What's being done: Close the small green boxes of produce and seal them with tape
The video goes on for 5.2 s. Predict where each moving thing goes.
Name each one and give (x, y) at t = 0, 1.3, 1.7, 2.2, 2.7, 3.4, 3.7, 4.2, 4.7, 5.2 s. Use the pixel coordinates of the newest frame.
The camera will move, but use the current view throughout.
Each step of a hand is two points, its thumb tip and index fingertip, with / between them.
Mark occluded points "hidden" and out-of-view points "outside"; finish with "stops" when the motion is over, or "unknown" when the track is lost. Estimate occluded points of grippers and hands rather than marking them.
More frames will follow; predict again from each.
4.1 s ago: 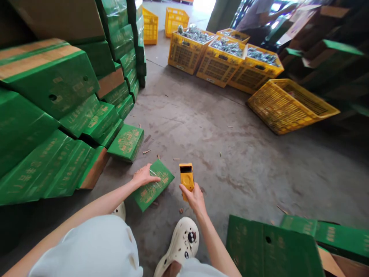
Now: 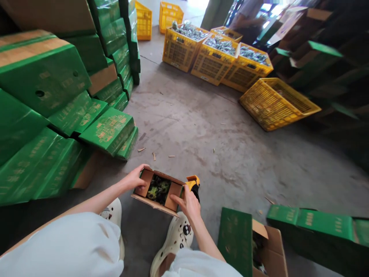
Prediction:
yellow tape dispenser: (193, 187) (182, 170) (180, 170) (181, 170) (181, 171) (180, 173) (180, 173) (177, 167) (167, 186) (155, 188)
left hand: (150, 184)/(150, 168) (149, 183)/(148, 168) (157, 206)/(157, 172) (155, 189)/(157, 172) (152, 205)/(158, 173) (150, 206)/(164, 185) (151, 205)/(156, 176) (150, 203)/(152, 174) (149, 201)/(149, 171) (148, 194)/(149, 171)
right hand: (174, 194)/(182, 189) (173, 184)/(170, 178) (172, 182)/(169, 177) (166, 195)/(169, 179) (167, 196)/(169, 178) (172, 195)/(170, 178) (171, 195)/(170, 178) (173, 178)/(171, 172) (166, 197)/(169, 189) (157, 183)/(169, 191)

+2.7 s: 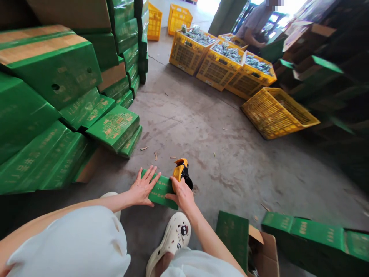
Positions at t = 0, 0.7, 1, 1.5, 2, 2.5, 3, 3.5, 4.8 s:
yellow tape dispenser: (182, 172) (181, 175) (181, 175) (179, 169) (168, 187) (158, 187) (157, 187) (157, 186) (154, 186)
left hand: (152, 205)/(160, 174) (150, 205)/(165, 185) (151, 205)/(157, 176) (150, 202)/(154, 174) (150, 201)/(151, 171) (149, 193)/(151, 171) (139, 173)/(143, 163) (143, 178)/(146, 180) (132, 172)/(132, 174)
right hand: (167, 196)/(170, 179) (172, 196)/(171, 179) (171, 196)/(171, 179) (175, 179)/(172, 174) (167, 198)/(170, 190) (161, 183)/(171, 192) (157, 183)/(167, 190) (156, 185)/(166, 190) (153, 183)/(167, 187)

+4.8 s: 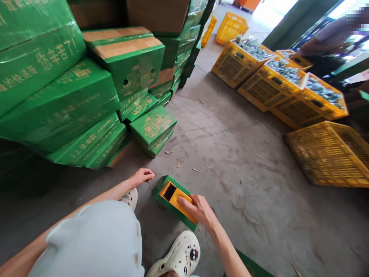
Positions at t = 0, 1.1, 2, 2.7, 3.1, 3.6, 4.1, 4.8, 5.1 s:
yellow tape dispenser: (178, 201) (178, 202) (195, 215) (185, 220) (200, 236) (201, 235) (192, 223) (208, 236) (218, 246)
small green produce box: (175, 205) (179, 206) (180, 206) (171, 208) (171, 209) (169, 209) (161, 199) stops
left hand: (156, 175)/(154, 177) (161, 213)/(174, 176) (162, 211)/(179, 184) (156, 213)/(174, 193) (156, 213)/(175, 193) (164, 221)/(185, 202) (158, 213)/(178, 194) (162, 218)/(184, 212) (161, 218)/(183, 211)
right hand: (179, 198)/(191, 207) (177, 199)/(188, 210) (193, 216)/(202, 225) (182, 221)/(189, 224) (201, 237)/(211, 247) (197, 231)/(209, 244) (191, 224)/(200, 233) (204, 235)/(216, 246) (217, 248)/(229, 259)

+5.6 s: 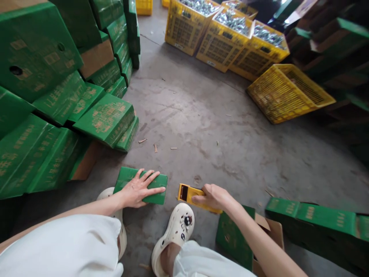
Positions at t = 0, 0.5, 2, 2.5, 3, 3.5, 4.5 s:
yellow tape dispenser: (197, 198) hidden (184, 201) (178, 195) (178, 196) (168, 193) (165, 193)
small green produce box: (141, 185) (143, 187) (149, 188) (149, 188) (154, 184) (146, 186) (146, 186)
left hand: (146, 202)/(164, 188) (138, 200)/(155, 177) (139, 174)/(138, 175) (140, 175)/(138, 166) (156, 209)/(158, 173) (149, 201)/(150, 168) (149, 196)/(145, 164)

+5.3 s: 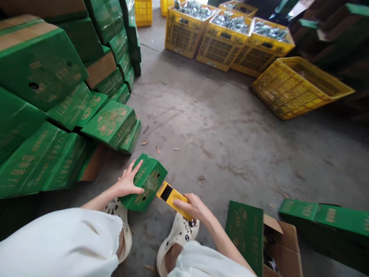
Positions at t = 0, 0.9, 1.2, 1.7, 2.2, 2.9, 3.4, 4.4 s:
yellow tape dispenser: (174, 200) (167, 192) (164, 189) (188, 219) (173, 201) (152, 174) (166, 197) (168, 191)
small green produce box: (144, 182) (150, 182) (149, 179) (150, 180) (149, 178) (141, 160) (155, 176) (147, 170)
left hand: (142, 189)/(142, 160) (148, 179)/(144, 163) (152, 205)/(150, 171) (149, 202)/(155, 172) (146, 196)/(152, 167) (139, 178)/(139, 153) (146, 195)/(154, 168) (144, 175)/(144, 154)
right hand: (173, 201)/(182, 207) (167, 189)/(177, 199) (162, 186)/(172, 196) (187, 217)/(195, 231) (171, 196)/(178, 207) (152, 171)/(158, 183) (166, 196)/(173, 208) (165, 187)/(172, 198)

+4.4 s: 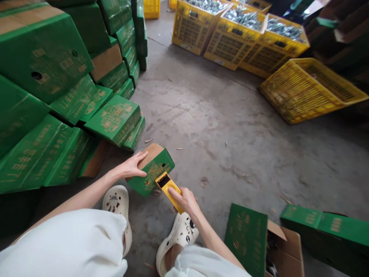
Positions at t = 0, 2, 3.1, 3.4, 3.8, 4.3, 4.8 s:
yellow tape dispenser: (171, 192) (172, 157) (165, 127) (209, 181) outside (212, 239) (178, 206)
small green produce box: (150, 169) (149, 175) (114, 126) (100, 105) stops
small green produce box: (263, 242) (263, 242) (263, 242) (263, 242) (272, 256) (213, 208) (171, 174)
left hand: (147, 175)/(146, 153) (135, 176)/(134, 170) unknown
right hand: (168, 187)/(174, 199) (171, 158)/(174, 165) (165, 133)/(171, 142) (212, 185)/(207, 192) (270, 268)/(269, 276) unknown

